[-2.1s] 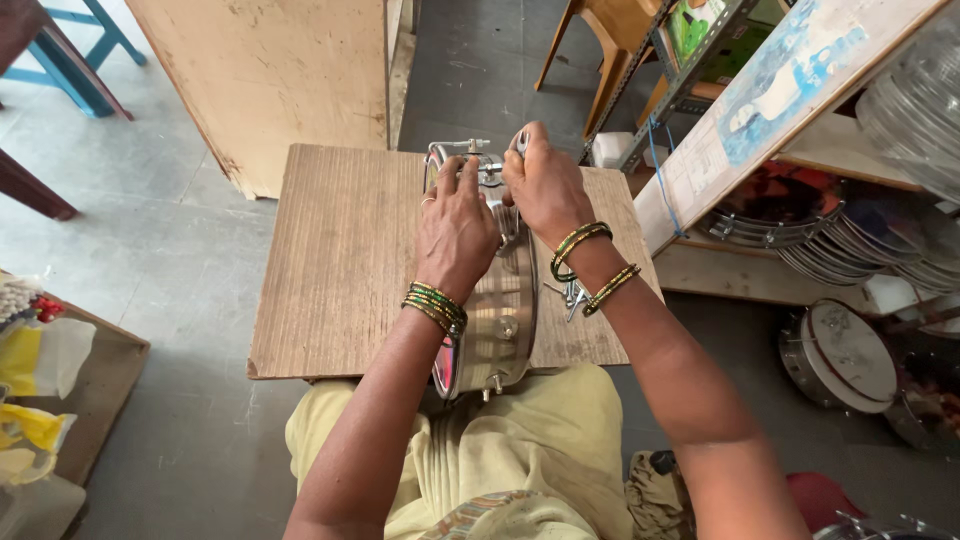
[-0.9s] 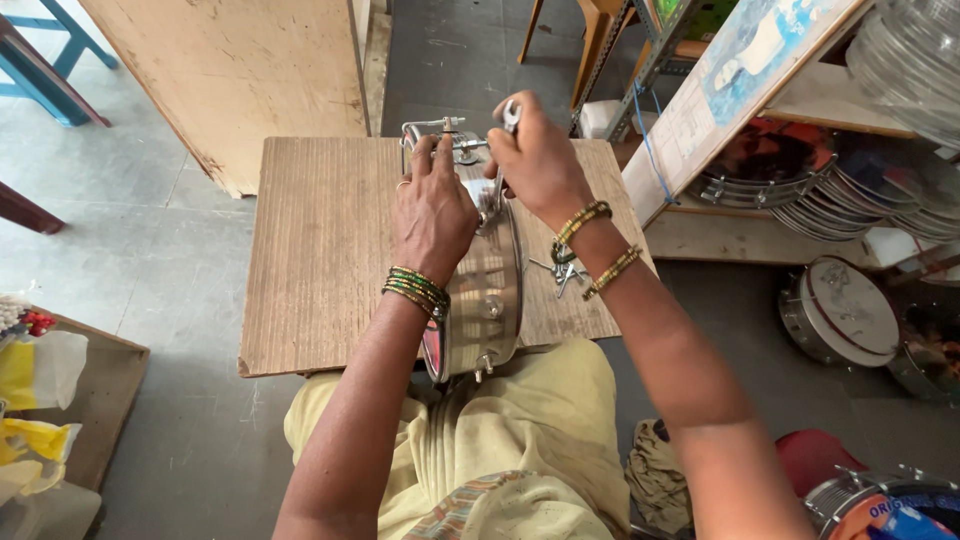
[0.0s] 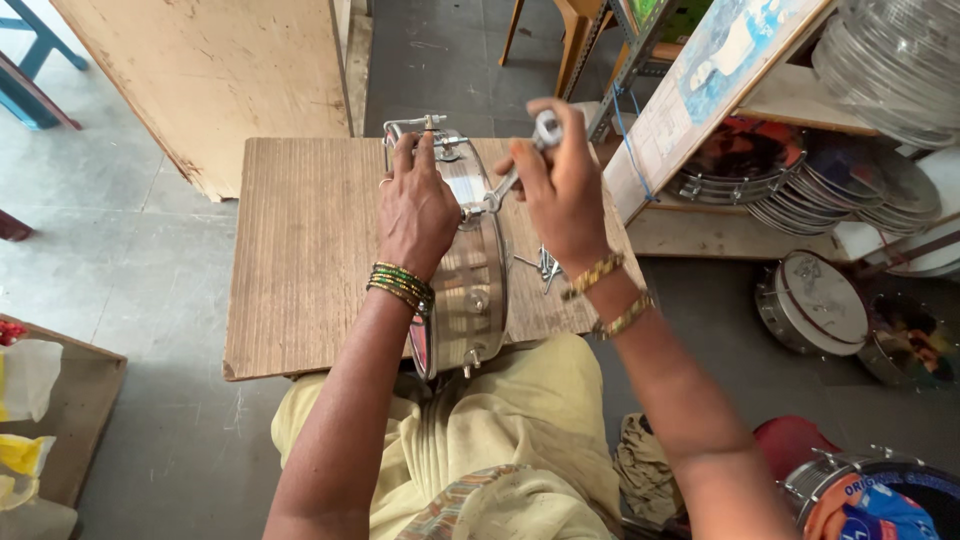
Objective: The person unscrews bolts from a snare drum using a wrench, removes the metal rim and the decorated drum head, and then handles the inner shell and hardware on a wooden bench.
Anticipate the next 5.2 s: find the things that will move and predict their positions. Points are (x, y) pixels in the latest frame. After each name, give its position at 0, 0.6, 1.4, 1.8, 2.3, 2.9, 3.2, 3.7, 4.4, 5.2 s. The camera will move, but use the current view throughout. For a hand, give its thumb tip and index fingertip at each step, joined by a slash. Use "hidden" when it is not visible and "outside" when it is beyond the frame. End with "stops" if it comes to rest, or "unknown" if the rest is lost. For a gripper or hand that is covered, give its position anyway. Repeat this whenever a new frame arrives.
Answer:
open-ended steel wrench: (519, 165) (461, 154) (485, 147) (480, 153) (560, 265) (513, 322) stops
right hand: (518, 143)/(528, 115) (458, 146)/(465, 126) (472, 127)/(479, 101) (473, 141)/(478, 115) (557, 249)/(553, 252) (526, 205)/(520, 194) (483, 215)/(474, 205) (486, 214)/(483, 197) (486, 213)/(475, 203) (483, 216)/(475, 199)

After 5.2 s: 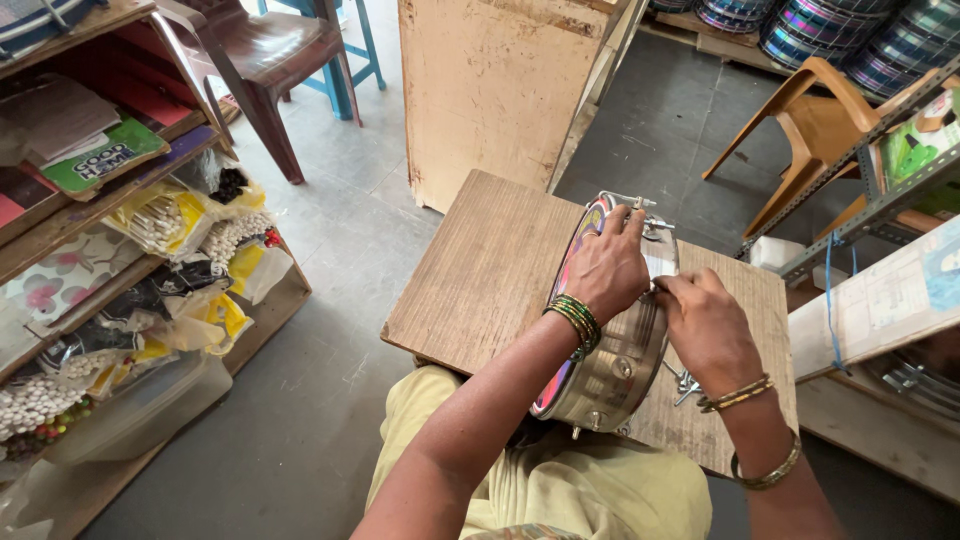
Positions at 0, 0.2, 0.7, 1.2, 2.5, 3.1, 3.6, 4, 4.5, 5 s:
left hand: (630, 253)/(636, 208) (632, 252)/(639, 208) (632, 256)/(637, 211) (639, 258)/(645, 212) (635, 256)/(638, 211) (633, 252)/(634, 207) (638, 253)/(636, 206) (648, 224)/(621, 212) (616, 272)/(587, 236) (608, 274)/(587, 236)
right hand: (664, 295)/(663, 278) (666, 297)/(674, 285) (668, 299)/(673, 281) (673, 301)/(677, 286) (675, 339)/(679, 288) (671, 334)/(669, 292) (667, 290)/(682, 280) (659, 279)/(668, 278) stops

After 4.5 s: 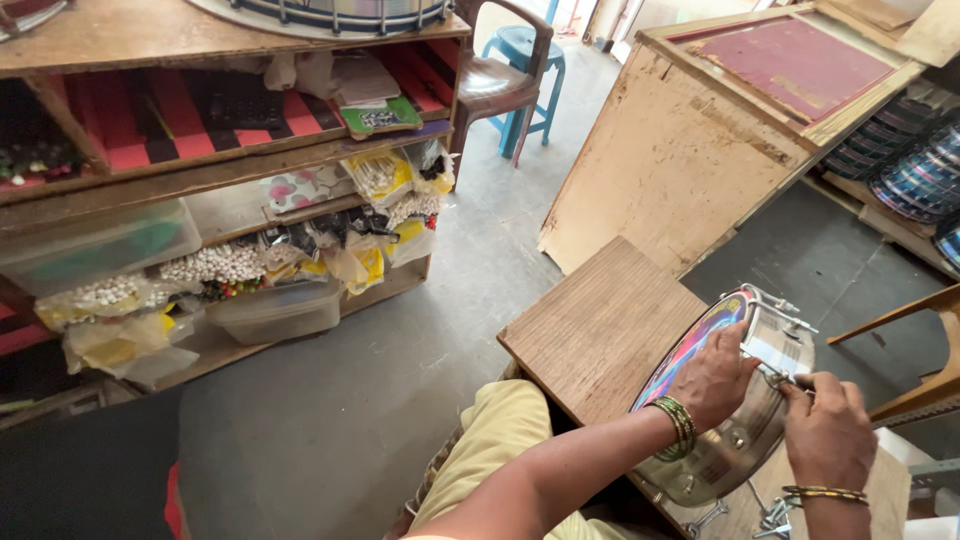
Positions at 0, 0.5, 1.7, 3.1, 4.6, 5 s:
metal hook bolt: (768, 368) (768, 368) (753, 370) stops
left hand: (758, 362)/(740, 320) (750, 359)/(741, 320) (739, 366)/(728, 324) (734, 362)/(726, 317) (736, 357)/(721, 343) (738, 356)/(720, 342)
right hand: (789, 385)/(804, 387) (788, 393)/(801, 386) (783, 398)/(796, 385) (778, 402)/(793, 383) (781, 396)/(782, 388) (772, 401)/(795, 396)

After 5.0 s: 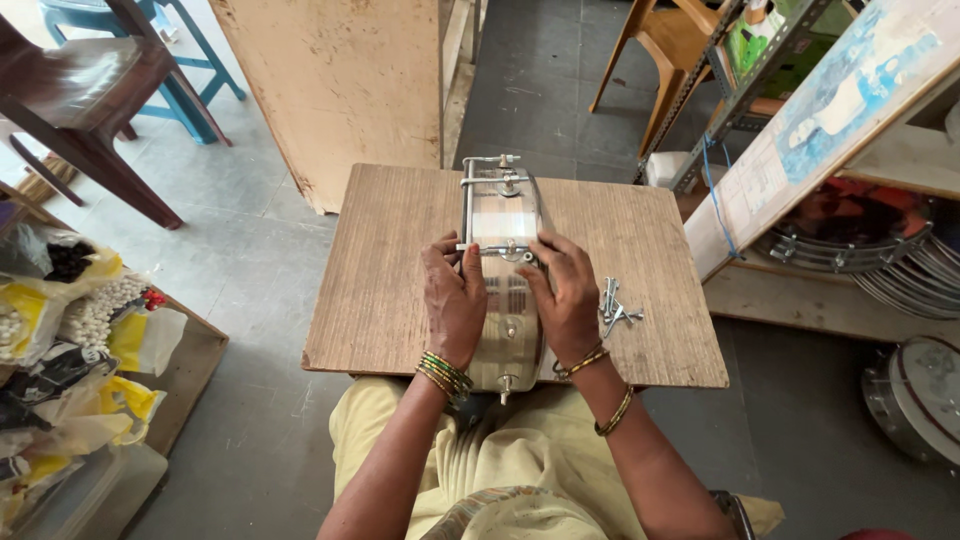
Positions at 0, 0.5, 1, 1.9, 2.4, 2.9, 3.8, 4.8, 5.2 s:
steel snare drum: (502, 279) (502, 280) (505, 286) (511, 277) (516, 255) (524, 240) (524, 255) (536, 312) (541, 315)
open-ended steel wrench: (568, 365) (568, 365) (568, 365) (568, 365) (568, 365) (556, 354) (595, 344) (651, 291) (663, 283)
metal hook bolt: (490, 251) (485, 250) (477, 242) (552, 301) (576, 320) (570, 322) (570, 322) hidden hidden
left hand: (474, 246)/(455, 242) (471, 249)/(456, 246) (441, 241)/(445, 230) (513, 205)/(493, 163) (502, 210)/(489, 174) (510, 207)/(495, 173) (502, 202)/(497, 167) (521, 268)/(512, 261) (539, 284)/(532, 274)
right hand: (520, 266)/(534, 246) (525, 268)/(521, 246) (529, 262)/(533, 241) (605, 326)/(612, 329) (595, 329)/(595, 330) (553, 374)/(568, 374) (611, 350)/(609, 346) (647, 286)/(642, 287) (662, 272)/(653, 274)

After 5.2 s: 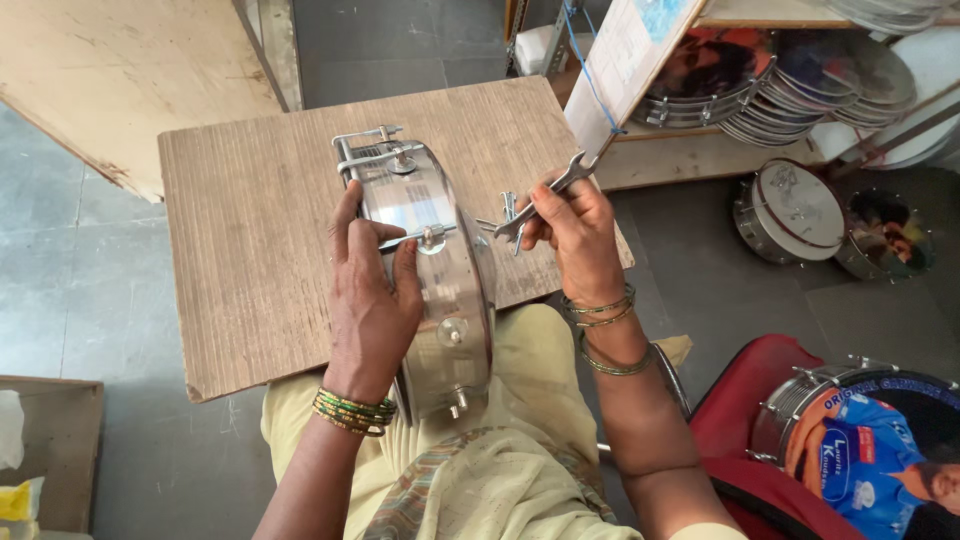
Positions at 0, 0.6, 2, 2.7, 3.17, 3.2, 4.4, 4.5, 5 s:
open-ended steel wrench: (545, 197) (475, 170) (454, 189) (504, 195) (455, 193) (455, 200) (464, 209) (468, 260) (473, 192)
left hand: (408, 243)/(396, 234) (418, 247)/(408, 240) (413, 264)/(401, 253) (405, 244)/(394, 237) (415, 254)/(404, 248) (415, 252)/(404, 247) (420, 250)/(408, 243) (415, 241)/(404, 234) (418, 255)/(407, 249)
right hand: (540, 187)/(532, 190) (465, 143)/(469, 105) (431, 143)/(433, 143) (522, 180)/(520, 175) (435, 168)/(432, 161) (439, 180)/(436, 168) (455, 197)/(453, 180) (445, 298)/(437, 299) (468, 144)/(460, 145)

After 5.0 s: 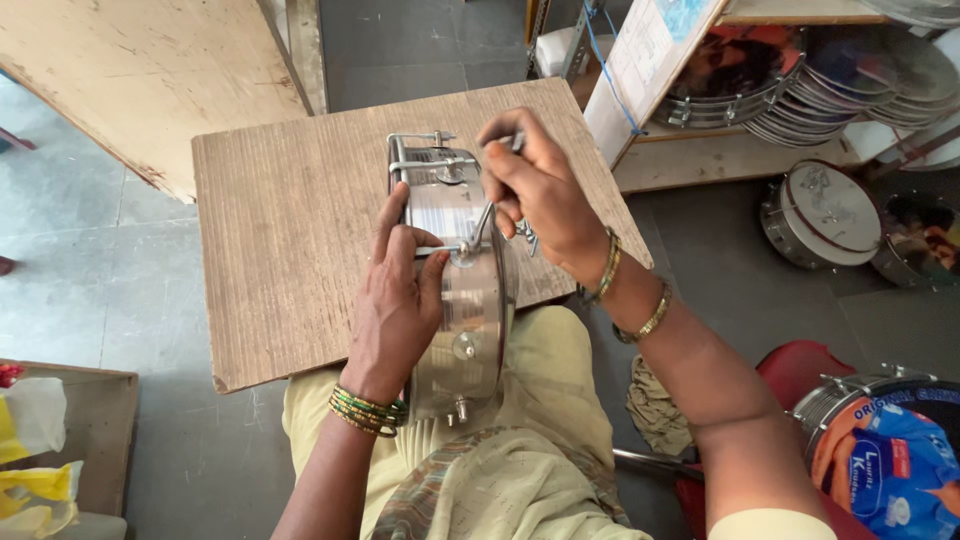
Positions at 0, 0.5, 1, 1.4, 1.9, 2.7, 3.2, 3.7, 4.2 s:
open-ended steel wrench: (497, 191) (472, 277) (487, 195) (476, 264) (499, 188) (531, 273) (475, 195) (492, 281) (475, 189)
left hand: (441, 252)/(430, 246) (431, 235)/(419, 231) (440, 258)/(431, 250) (432, 242)/(422, 234) (436, 249)/(425, 241) (435, 243)/(425, 235) (443, 258)/(435, 252) (443, 243)/(436, 237) (433, 261)/(426, 253)
right hand: (493, 143)/(485, 144) (475, 317)/(459, 325) (473, 143)/(464, 149) (471, 273)/(464, 277) (501, 140)/(489, 133) (525, 297)/(522, 307) (456, 145)/(445, 149) (483, 331)/(477, 335) (462, 141)/(454, 143)

